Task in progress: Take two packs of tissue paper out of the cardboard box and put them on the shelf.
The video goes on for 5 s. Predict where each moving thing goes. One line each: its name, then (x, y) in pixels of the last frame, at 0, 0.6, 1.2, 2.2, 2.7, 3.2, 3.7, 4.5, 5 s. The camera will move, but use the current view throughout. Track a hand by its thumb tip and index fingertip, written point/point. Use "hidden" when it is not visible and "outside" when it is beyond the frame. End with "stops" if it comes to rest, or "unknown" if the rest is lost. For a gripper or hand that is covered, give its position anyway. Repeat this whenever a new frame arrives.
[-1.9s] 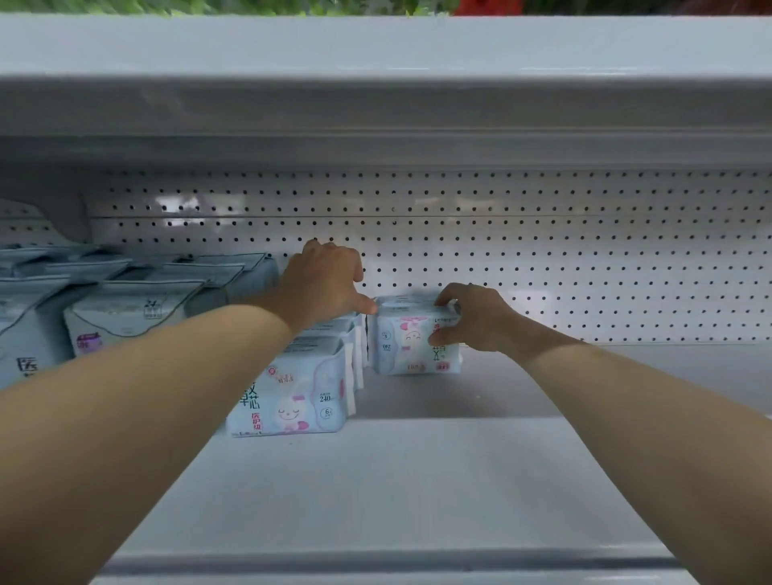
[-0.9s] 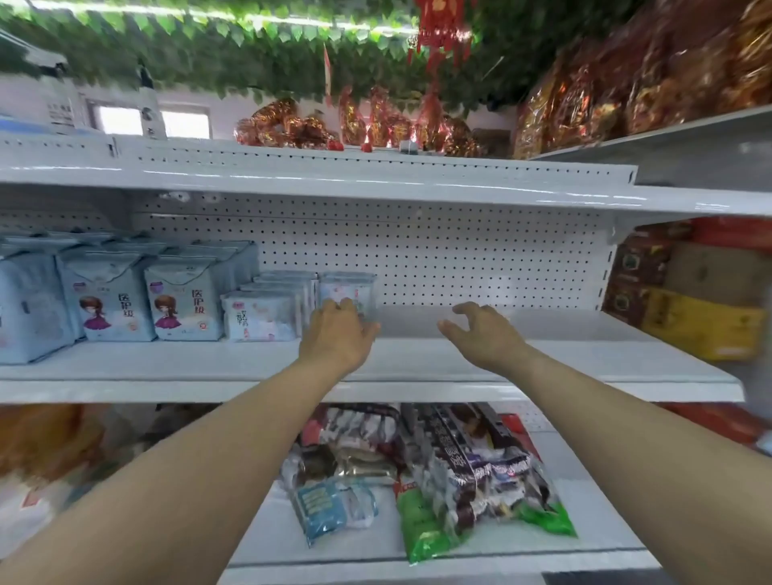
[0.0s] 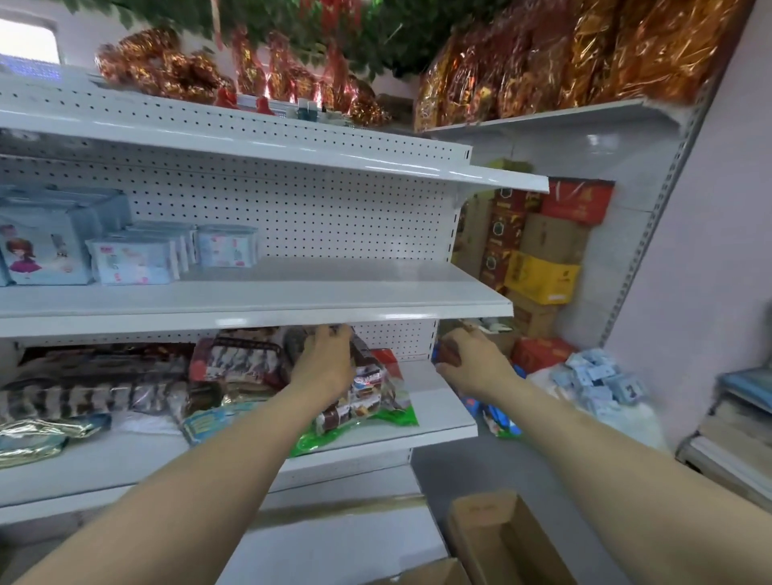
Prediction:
light blue tissue pack with pink print: hidden outside outside outside outside (417, 582) (396, 460) (215, 307) (239, 275)
light blue tissue pack with pink print: hidden outside outside outside outside (471, 571) (464, 454) (309, 275) (300, 241)
left hand: (349, 369)/(349, 333) (459, 421)/(435, 408) (433, 528)/(413, 532) outside outside (424, 570)/(416, 579) (399, 456)/(388, 458) (211, 305)/(185, 284) (234, 274)/(214, 264)
right hand: (438, 368)/(445, 344) (511, 416)/(510, 401) (469, 514)/(472, 515) outside outside (461, 565)/(463, 572) (461, 457)/(451, 461) (301, 275)/(315, 278) (302, 246)/(312, 244)

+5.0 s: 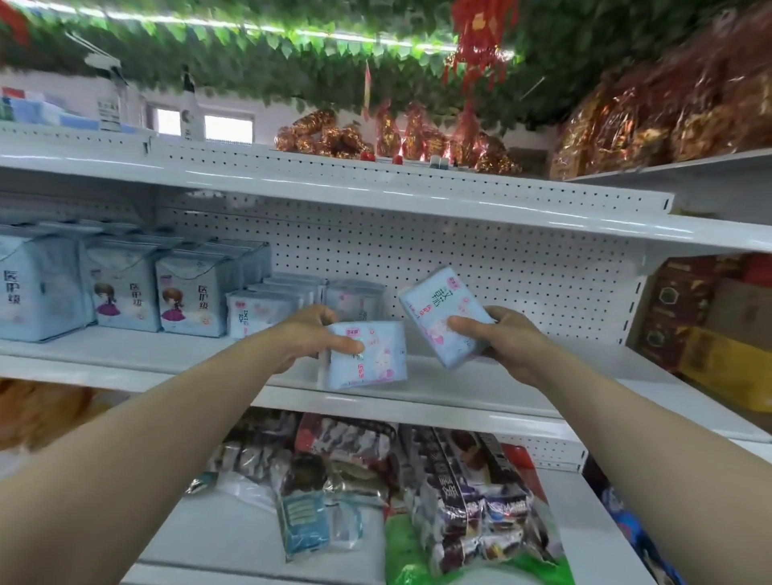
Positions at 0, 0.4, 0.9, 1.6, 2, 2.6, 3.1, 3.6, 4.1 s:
light blue tissue pack with pink print: (367, 353) (350, 342) (334, 320) (328, 312) hidden hidden hidden hidden hidden
light blue tissue pack with pink print: (445, 316) (419, 315) (399, 330) (372, 327) (339, 327) (331, 325) stops
left hand: (361, 352)/(341, 335) (347, 346)/(349, 317) (337, 326)/(340, 296) (334, 320)/(334, 291) (329, 299)/(325, 281) (320, 285)/(316, 254) (329, 290)/(323, 263) (423, 348)/(404, 313) outside/(612, 498)
right hand: (449, 324)/(457, 319) (432, 329)/(442, 311) (415, 343)/(419, 320) (390, 336)/(394, 316) (352, 329)/(357, 305) (342, 328)/(353, 297) (363, 309)/(390, 281) (482, 360)/(522, 326) outside

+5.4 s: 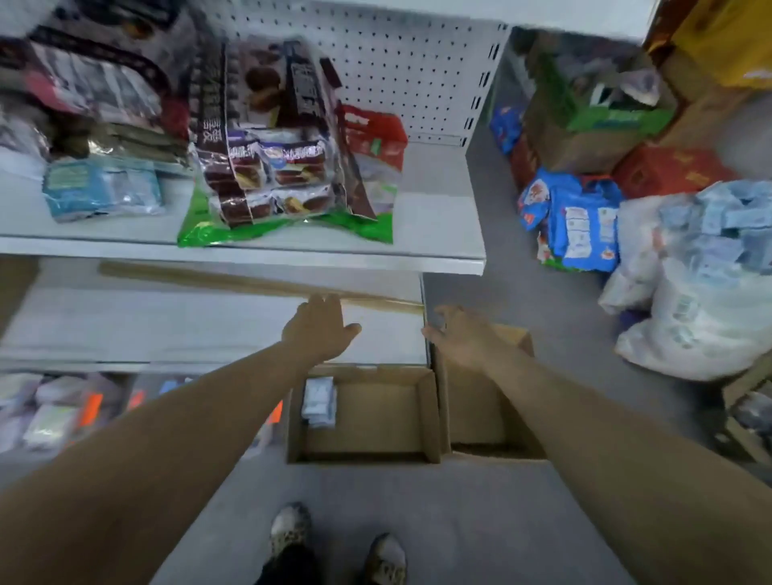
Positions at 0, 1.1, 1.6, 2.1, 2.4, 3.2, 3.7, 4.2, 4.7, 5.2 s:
light blue tissue pack with pink print: (318, 397) (315, 396) (317, 397) (371, 414) (374, 415) (371, 411) (307, 387) outside hidden hidden
light blue tissue pack with pink print and green leaves on the back: (323, 417) (323, 417) (323, 417) (323, 404) (327, 408) (320, 415) (220, 396) outside outside outside
left hand: (357, 324)/(330, 308) (317, 426)/(310, 430) (315, 425)/(311, 434) (330, 404)/(308, 416) (340, 405)/(317, 416) (326, 406)/(325, 415) (201, 367)/(232, 392) outside outside unknown
right hand: (422, 325)/(438, 309) (319, 399)/(325, 403) (311, 396)/(321, 395) (374, 416)/(384, 412) (379, 419)/(390, 418) (374, 409)/(395, 400) (327, 381)/(344, 370) outside/(51, 195) outside outside

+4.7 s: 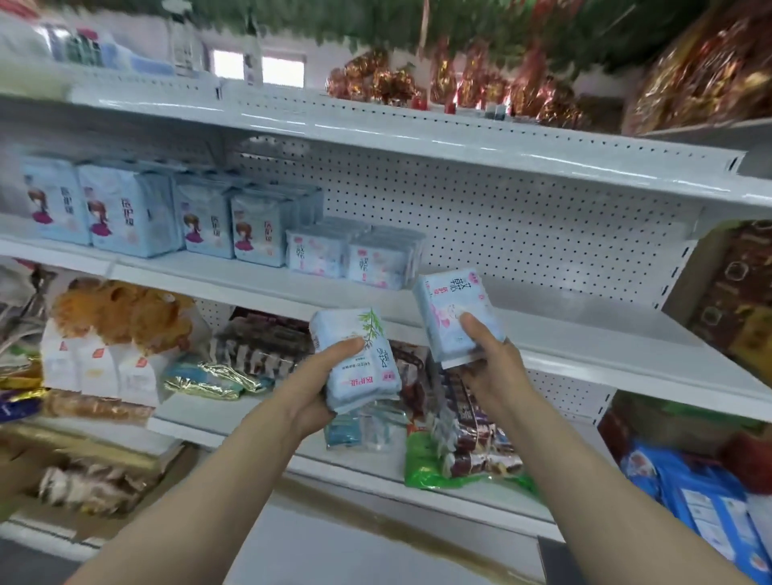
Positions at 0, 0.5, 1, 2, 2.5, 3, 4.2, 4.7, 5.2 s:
light blue tissue pack with pink print: (458, 315) (422, 266) (414, 259) (406, 238) (410, 238) (402, 234) (383, 252) (389, 247) (406, 240)
light blue tissue pack with pink print and green leaves on the back: (356, 358) (328, 304) (330, 289) (313, 263) (303, 254) (297, 265) (289, 263) (305, 250) (310, 249)
left hand: (365, 347)/(373, 346) (330, 287)/(343, 291) (313, 266)/(343, 282) (321, 249)/(314, 253) (309, 242)/(318, 256) (302, 233)/(306, 263) (291, 253)/(294, 250) (294, 229)/(317, 243) (302, 235)/(321, 225)
right hand: (460, 322)/(459, 320) (423, 271)/(425, 269) (413, 262)/(420, 262) (404, 242)/(413, 244) (406, 240)/(418, 242) (400, 233)/(414, 239) (388, 259)/(401, 248) (392, 255)/(410, 250) (402, 252)/(414, 247)

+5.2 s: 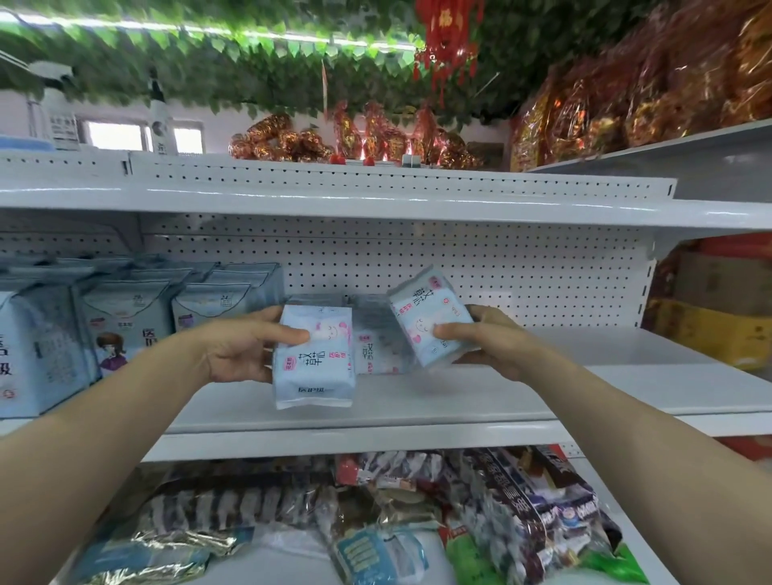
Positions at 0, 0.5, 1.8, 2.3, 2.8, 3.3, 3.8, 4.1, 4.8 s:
light blue tissue pack with pink print: (431, 317) (430, 322) (419, 329) (418, 331) (416, 335) (431, 326) (423, 330) (417, 325) (390, 365)
light blue tissue pack with pink print and green leaves on the back: (315, 355) (319, 348) (284, 361) (287, 375) (276, 371) (277, 381) (296, 373) stops
left hand: (316, 345)/(318, 318) (315, 349)/(299, 332) (299, 335)/(294, 330) (310, 349)/(301, 358) (301, 333)/(292, 359) (300, 378)/(294, 377) (315, 358)/(307, 364) (298, 379)/(293, 360) (299, 372)/(291, 333)
right hand: (434, 335)/(438, 322) (425, 334)/(456, 272) (434, 321)/(456, 315) (435, 313)/(450, 312) (434, 329)/(449, 326) (439, 337)/(446, 321) (424, 336)/(448, 309) (426, 326)/(448, 316) (406, 375)/(416, 342)

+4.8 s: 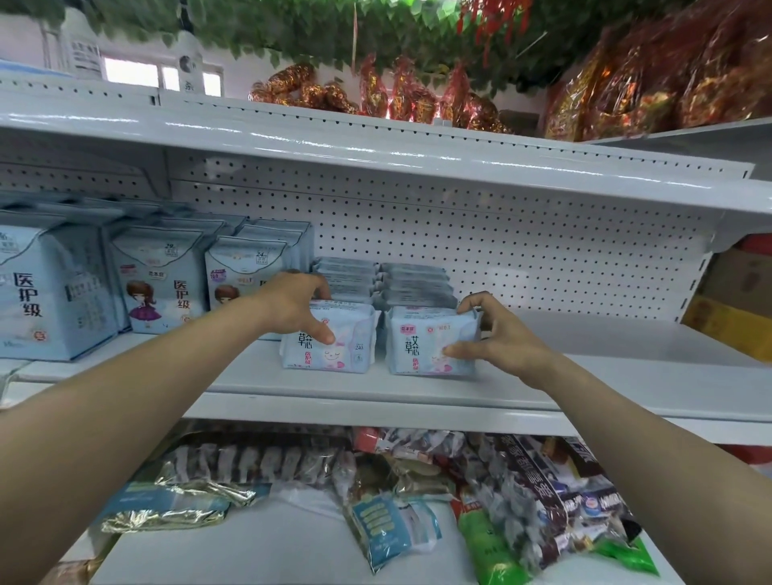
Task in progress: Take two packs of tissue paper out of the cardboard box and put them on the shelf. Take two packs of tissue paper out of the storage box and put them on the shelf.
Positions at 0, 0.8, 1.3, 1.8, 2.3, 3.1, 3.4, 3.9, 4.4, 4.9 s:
light blue tissue pack with pink print: (432, 341) (421, 339) (419, 337) (416, 338) (423, 336) (423, 336) (423, 336) (423, 336) hidden hidden
left hand: (337, 340)/(327, 298) (338, 341)/(325, 296) (334, 350)/(328, 289) (332, 349)/(328, 285) (333, 341)/(312, 276) outside/(407, 500) outside/(391, 558) outside outside outside
right hand: (449, 354)/(461, 319) (440, 347)/(446, 308) (428, 345)/(443, 304) (427, 345)/(444, 305) (443, 337)/(450, 283) outside/(653, 468) outside/(627, 530) outside outside outside

